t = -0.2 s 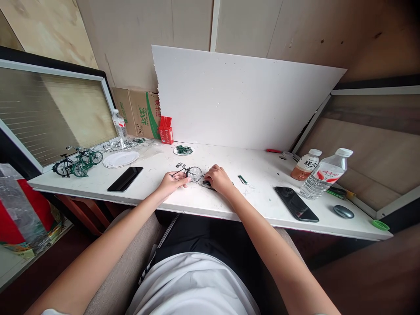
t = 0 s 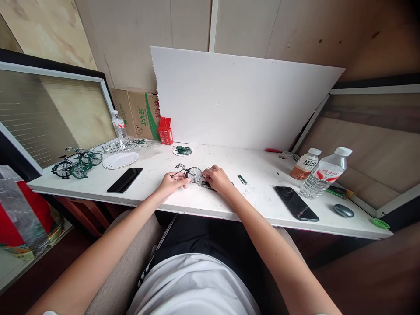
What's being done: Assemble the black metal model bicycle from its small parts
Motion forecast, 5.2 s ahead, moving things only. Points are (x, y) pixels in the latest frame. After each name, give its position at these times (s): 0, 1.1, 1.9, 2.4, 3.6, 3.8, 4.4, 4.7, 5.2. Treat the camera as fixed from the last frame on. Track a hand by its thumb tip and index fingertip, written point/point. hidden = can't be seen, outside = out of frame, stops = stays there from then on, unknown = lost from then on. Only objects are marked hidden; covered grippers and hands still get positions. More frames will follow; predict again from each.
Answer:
black spoked model wheel: (195, 175) (195, 175) (195, 176) (195, 176) (195, 176) (195, 176) (195, 176) (195, 176) (197, 193)

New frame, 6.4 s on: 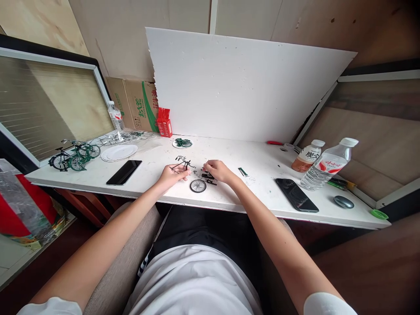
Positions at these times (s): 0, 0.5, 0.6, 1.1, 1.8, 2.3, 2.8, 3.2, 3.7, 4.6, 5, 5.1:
black spoked model wheel: (198, 186) (197, 186) (197, 185) (197, 177) (197, 166) (197, 168) (196, 169) (194, 166) stops
right hand: (204, 166)/(204, 172) (196, 193)/(194, 181) (196, 193)/(194, 180) (195, 178)/(200, 178) (201, 161)/(204, 170) (200, 163)/(201, 171) (200, 165)/(203, 173) (210, 160)/(206, 154) (206, 163)/(204, 158) (199, 167)/(197, 168) stops

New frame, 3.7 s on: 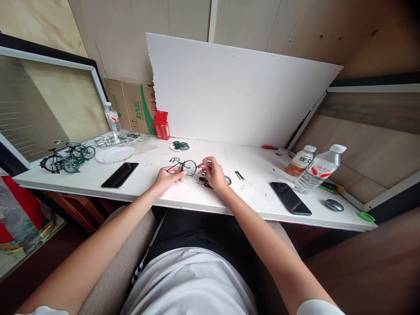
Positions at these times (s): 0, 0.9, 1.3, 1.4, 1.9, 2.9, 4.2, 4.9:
right hand: (204, 167)/(202, 162) (196, 170)/(194, 171) (195, 172)/(193, 173) (194, 172)/(192, 173) (193, 172)/(193, 173) (193, 170)/(198, 179) (191, 179)/(190, 161) (194, 171)/(194, 172)

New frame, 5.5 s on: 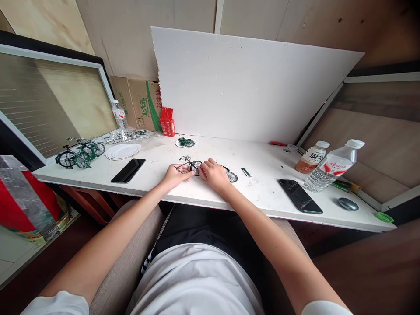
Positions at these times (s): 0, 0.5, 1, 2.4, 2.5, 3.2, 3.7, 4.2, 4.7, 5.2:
right hand: (200, 167)/(202, 172) (199, 169)/(201, 169) (199, 168)/(202, 170) (199, 168)/(204, 175) (199, 167)/(204, 174) (203, 164)/(205, 169) (205, 162)/(202, 163) (204, 163)/(202, 164) (199, 169)/(198, 169) (199, 168)/(203, 173)

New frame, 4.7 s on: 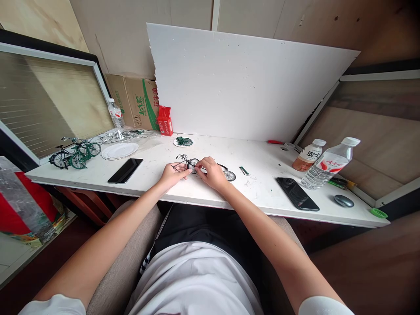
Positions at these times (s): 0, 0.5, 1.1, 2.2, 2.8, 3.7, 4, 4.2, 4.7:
right hand: (197, 168)/(196, 169) (197, 167)/(201, 172) (198, 168)/(200, 173) (198, 166)/(201, 173) (199, 167)/(202, 175) (199, 170)/(202, 176) (199, 169)/(203, 176) (200, 169)/(203, 176) (200, 168)/(204, 173)

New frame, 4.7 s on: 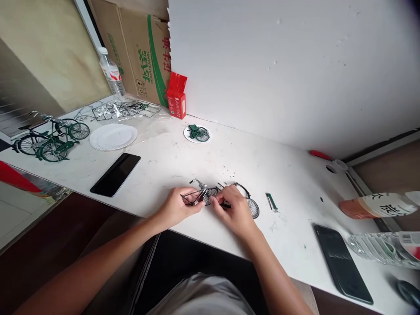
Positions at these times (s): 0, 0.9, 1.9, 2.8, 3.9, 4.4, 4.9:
black model bicycle frame: (194, 196) (190, 197) (190, 193) (192, 194) (201, 211) (201, 215) (200, 211)
black spoked model wheel: (209, 196) (208, 198) (207, 193) (207, 195) (219, 209) (221, 213) (219, 209)
left hand: (205, 205)/(199, 205) (206, 207)/(197, 204) (205, 201)/(200, 198) (205, 205)/(201, 200) (211, 220)/(209, 215) (211, 224)/(208, 220) (211, 220)/(209, 213)
right hand: (213, 200)/(217, 207) (212, 199)/(214, 207) (213, 199)/(212, 199) (214, 202)/(211, 201) (221, 219)/(221, 216) (227, 213)/(217, 220) (220, 220)/(220, 212)

